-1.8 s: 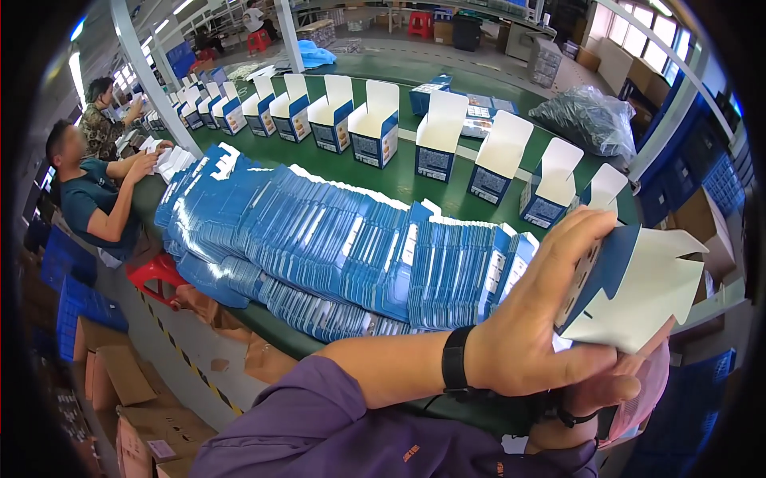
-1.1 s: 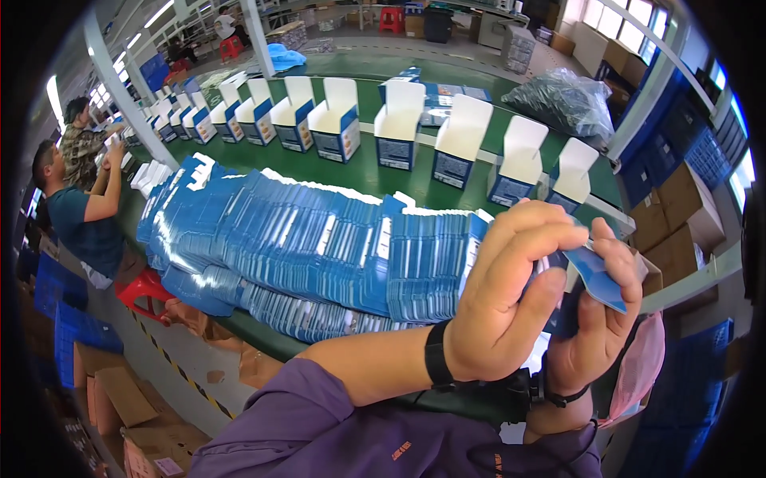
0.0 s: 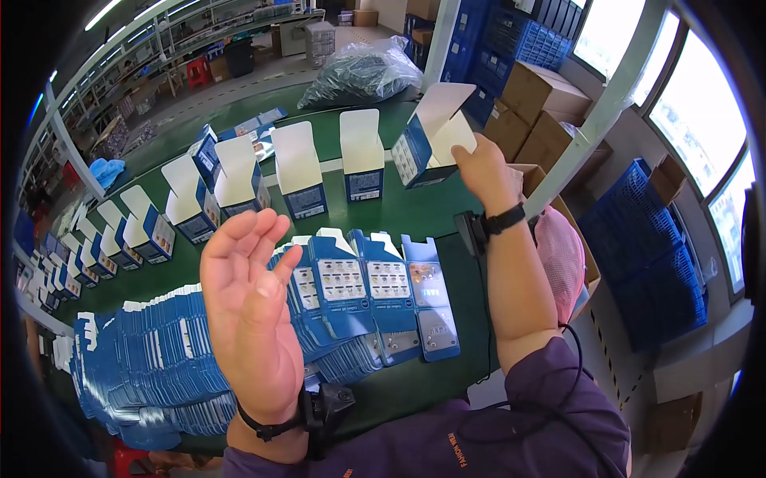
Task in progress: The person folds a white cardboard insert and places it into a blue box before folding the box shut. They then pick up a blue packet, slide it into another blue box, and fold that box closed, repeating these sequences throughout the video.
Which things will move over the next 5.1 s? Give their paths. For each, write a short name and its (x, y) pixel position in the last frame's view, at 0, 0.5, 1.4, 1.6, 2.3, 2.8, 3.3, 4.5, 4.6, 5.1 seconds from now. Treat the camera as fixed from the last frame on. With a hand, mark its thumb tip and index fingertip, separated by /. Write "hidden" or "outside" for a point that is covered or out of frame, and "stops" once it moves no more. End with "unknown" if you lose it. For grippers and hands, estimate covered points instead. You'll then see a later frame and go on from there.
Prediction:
blue and white carton: (431, 141) (400, 155) stops
blue and white carton: (405, 290) (405, 290) (398, 256) (413, 279) (384, 261) (388, 234) (455, 134) (436, 149) stops
blue and white carton: hidden hidden hidden hidden hidden (446, 313) (446, 313) (448, 220) (437, 216) (512, 213)
left hand: (258, 272)/(254, 209) (276, 269)/(251, 203) (389, 305)/(308, 206) (385, 313)/(317, 226) (375, 285)/(365, 239) (351, 270)/(316, 199) (305, 230)/(309, 190) (445, 256)/(387, 198) (443, 258)/(386, 212) (425, 260)/(360, 197)
right hand: (457, 149)/(457, 144) (413, 218)/(429, 207) (473, 262)/(446, 163) (453, 271)/(438, 173) (403, 264)/(401, 255) (464, 228)/(451, 154) (475, 141)/(479, 140) (448, 255)/(470, 211) (496, 227)/(552, 169) (441, 239)/(450, 169)

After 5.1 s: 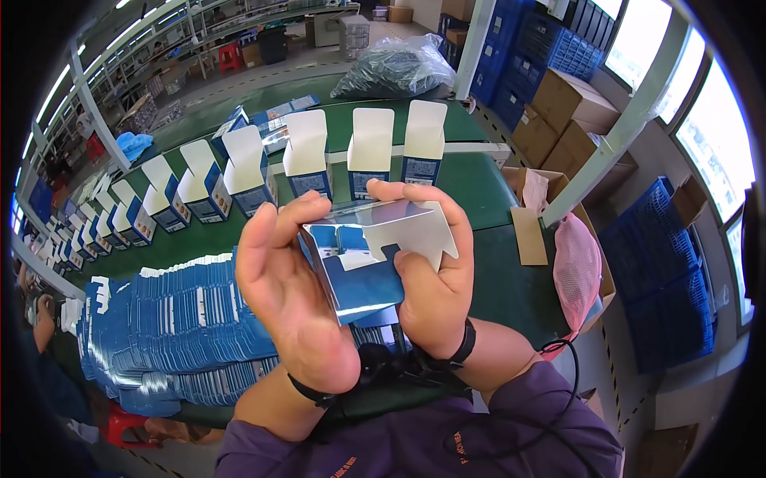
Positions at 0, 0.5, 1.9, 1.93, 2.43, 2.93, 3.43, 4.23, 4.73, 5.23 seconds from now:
blue and white carton: (371, 257) (401, 246) (499, 282) (507, 283) (502, 217) (460, 151) (474, 151) stops
blue and white carton: hidden hidden hidden hidden hidden (453, 258) (453, 258) (453, 258) (489, 264) (601, 199)
left hand: (344, 288)/(270, 205) (372, 264)/(367, 225) (455, 331)/(499, 265) (455, 327)/(499, 262) (470, 293)/(459, 201) (393, 233)/(346, 170) (405, 229)/(371, 172) (432, 228)/(422, 185) (426, 222)/(412, 176) (501, 261)/(484, 201)
right hand: (389, 260)/(416, 171) (414, 259)/(404, 241) (476, 192)/(467, 185) (479, 191)/(469, 185) (523, 198)/(516, 188) (476, 154)/(480, 154) (429, 221)/(436, 212) (441, 222)/(448, 214) (448, 245)/(452, 221) (535, 197)/(545, 191)

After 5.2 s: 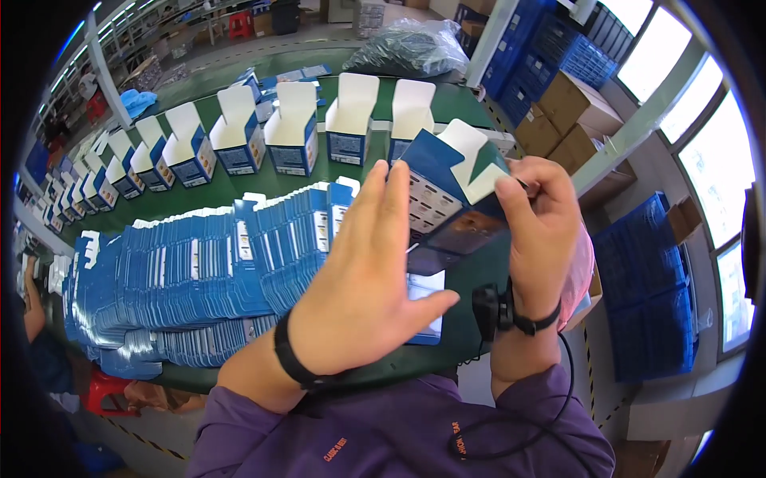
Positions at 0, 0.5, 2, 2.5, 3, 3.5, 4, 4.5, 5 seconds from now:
blue and white carton: (449, 201) (387, 261) (448, 232) (394, 120) stops
blue and white carton: hidden hidden hidden (433, 237) (428, 258) (426, 260) (336, 245) (331, 249) (345, 230)
left hand: (427, 267)/(410, 188) (490, 260)/(479, 161) (327, 159)/(360, 143) (316, 174)/(306, 115) (388, 197)/(370, 138) (386, 235)/(380, 175) (450, 247)/(441, 180) (428, 245)/(373, 136) (409, 235)/(415, 198)
right hand: (489, 191)/(507, 185) (546, 214)/(546, 132) (474, 175)/(468, 133) (453, 138)/(463, 141) (429, 227)/(443, 212) (458, 205)/(464, 193) (466, 257)/(492, 226) (479, 207)/(481, 131) (484, 228)/(466, 202)

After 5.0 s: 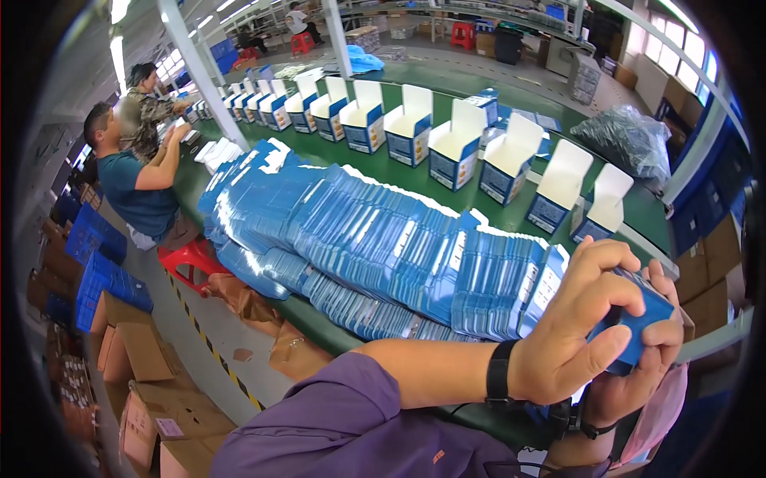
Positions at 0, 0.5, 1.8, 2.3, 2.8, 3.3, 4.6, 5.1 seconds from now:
blue and white carton: (632, 317) (667, 315) (623, 217) stops
blue and white carton: hidden hidden (593, 343) (678, 310) (643, 323) (630, 306) (639, 233) (639, 233)
blue and white carton: hidden hidden hidden hidden hidden hidden (642, 342) (653, 323)
left hand: (608, 326)/(636, 301) (611, 330)/(634, 282) (607, 311)/(617, 243) (625, 373)/(664, 278) (626, 342)/(650, 266) (619, 310)/(621, 292) (599, 245)/(598, 192) (627, 355)/(644, 270)
right hand: (657, 346)/(653, 319) (621, 313)/(651, 267) (619, 310)/(637, 305) (676, 367)/(708, 290) (678, 335)/(678, 270) (640, 316)/(638, 318) (635, 254)/(631, 266) (657, 317)/(669, 315)

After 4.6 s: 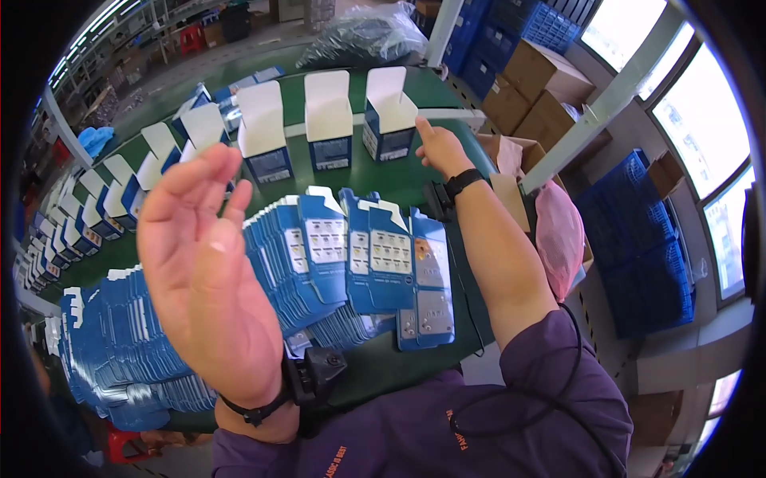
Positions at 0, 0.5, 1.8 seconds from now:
blue and white carton: (405, 265) (405, 232) (257, 314)
left hand: (202, 230)/(193, 158) (411, 279)/(350, 173) (366, 255)/(366, 240)
right hand: (410, 134)/(418, 146) (456, 187)/(473, 174) (420, 243)/(414, 244)

